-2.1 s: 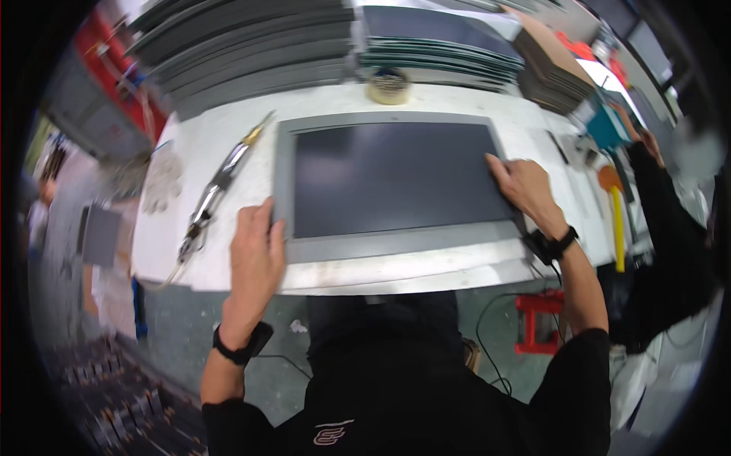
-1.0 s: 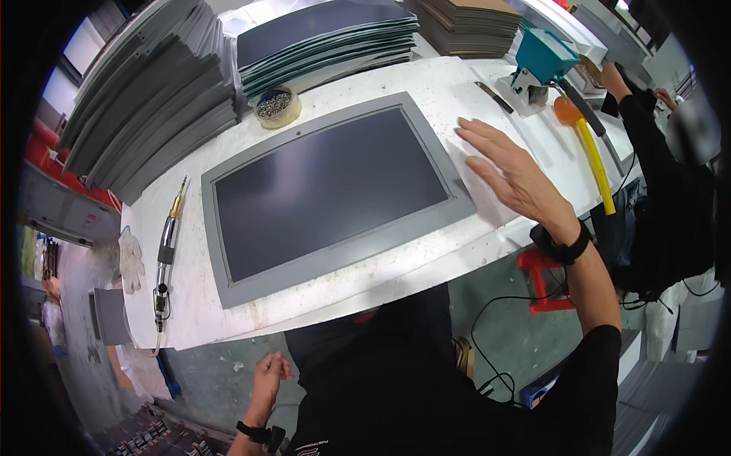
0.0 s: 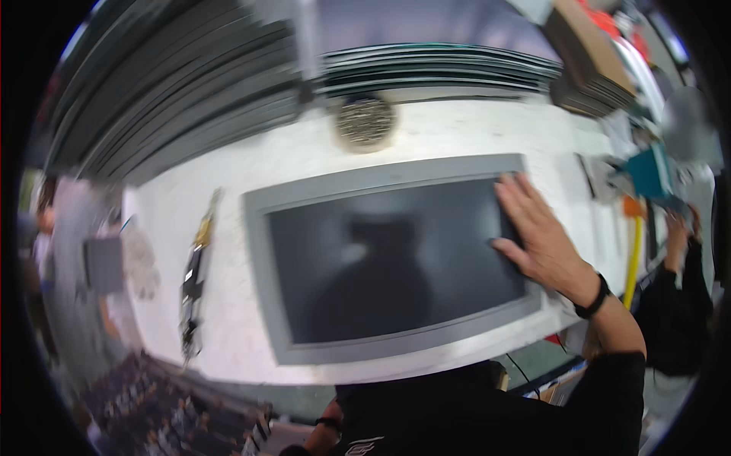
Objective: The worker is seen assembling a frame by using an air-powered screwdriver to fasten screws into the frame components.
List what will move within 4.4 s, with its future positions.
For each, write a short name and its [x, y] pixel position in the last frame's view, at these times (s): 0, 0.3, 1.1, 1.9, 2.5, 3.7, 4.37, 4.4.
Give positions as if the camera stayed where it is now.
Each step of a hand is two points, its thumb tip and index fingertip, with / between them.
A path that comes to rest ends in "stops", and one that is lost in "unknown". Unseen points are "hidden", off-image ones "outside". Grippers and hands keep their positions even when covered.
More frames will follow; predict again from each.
teal glue roller with hopper: [646, 176] [646, 176] [625, 147] [671, 152] [550, 151] [263, 180] [560, 210] [559, 212]
left hand: [329, 392]/[325, 386] [330, 371]/[326, 369] [590, 189]/[575, 141] [578, 318]/[588, 283] [289, 333]/[273, 316] [303, 334]/[297, 325] [297, 330]/[292, 320] [297, 331]/[291, 320]
right hand: [499, 240]/[502, 186] [571, 243]/[589, 207] [631, 195]/[630, 197] [664, 213]/[665, 191] [576, 198]/[578, 182] [324, 221]/[332, 187] [582, 256]/[586, 234] [581, 255]/[586, 234]

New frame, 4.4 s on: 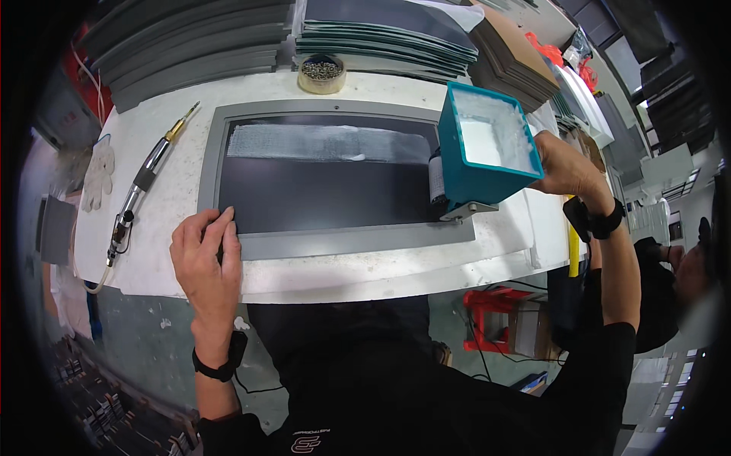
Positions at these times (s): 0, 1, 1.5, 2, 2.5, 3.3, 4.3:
teal glue roller with hopper: [484, 153] [247, 139] [462, 143] [605, 153] [620, 171] [630, 205] [630, 205]
grey backing board with brown underside: [522, 48] [522, 48] [522, 48] [522, 48] [522, 48] [522, 48] [528, 29]
left hand: [230, 230]/[228, 213] [206, 266]/[204, 243] [201, 269]/[199, 245] [191, 257]/[197, 228] [554, 199]/[549, 188] [504, 75]/[501, 57] [505, 85]/[510, 58]
right hand: [510, 185]/[512, 169] [304, 164]/[302, 145] [484, 177]/[493, 168] [594, 177]/[596, 163] [609, 198]/[612, 186] [578, 115]/[576, 107] [563, 44]/[557, 43]

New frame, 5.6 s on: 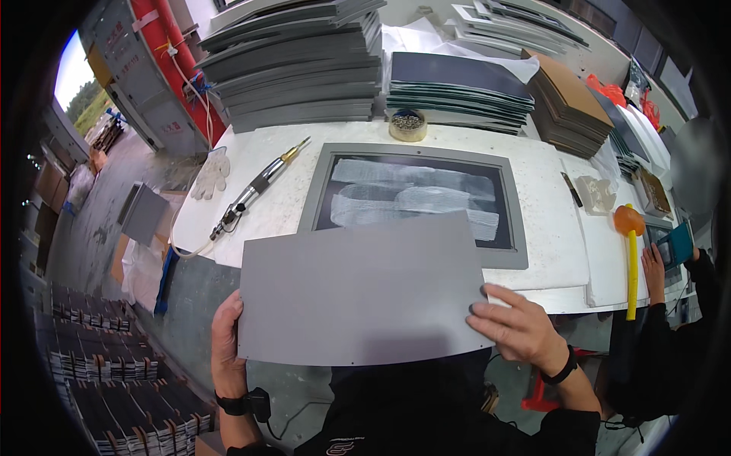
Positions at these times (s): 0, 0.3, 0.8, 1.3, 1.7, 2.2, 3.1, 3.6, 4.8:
grey backing board with brown underside: [362, 294] [370, 286] [404, 238] [437, 202] [432, 205] [431, 206] [412, 206] [420, 204] [433, 194]
left hand: [236, 297]/[254, 285] [243, 297]/[256, 282] [288, 225]/[308, 223] [289, 220]/[290, 206] [298, 229]/[299, 216] [298, 243]/[298, 224] [296, 255]/[309, 230] [480, 183]/[485, 158] [481, 190]/[483, 164]
right hand: [490, 326]/[476, 316] [503, 297]/[500, 267] [535, 245]/[533, 226] [532, 177]/[539, 163] [521, 175]/[528, 162] [521, 176]/[529, 165] [491, 205]/[502, 184] [489, 212]/[500, 189] [500, 275]/[503, 242]

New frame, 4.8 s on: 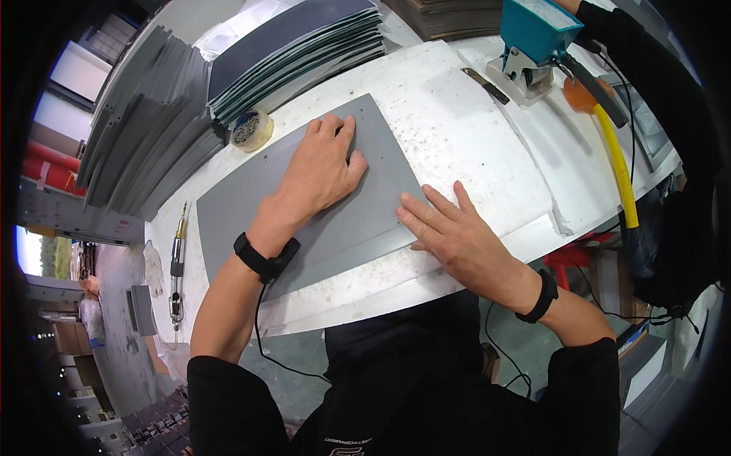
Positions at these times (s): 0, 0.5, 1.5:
grey backing board with brown underside: [303, 194] [298, 198] [292, 209]
left hand: [355, 156]/[348, 121] [351, 158]/[341, 122] [229, 230]/[213, 200]

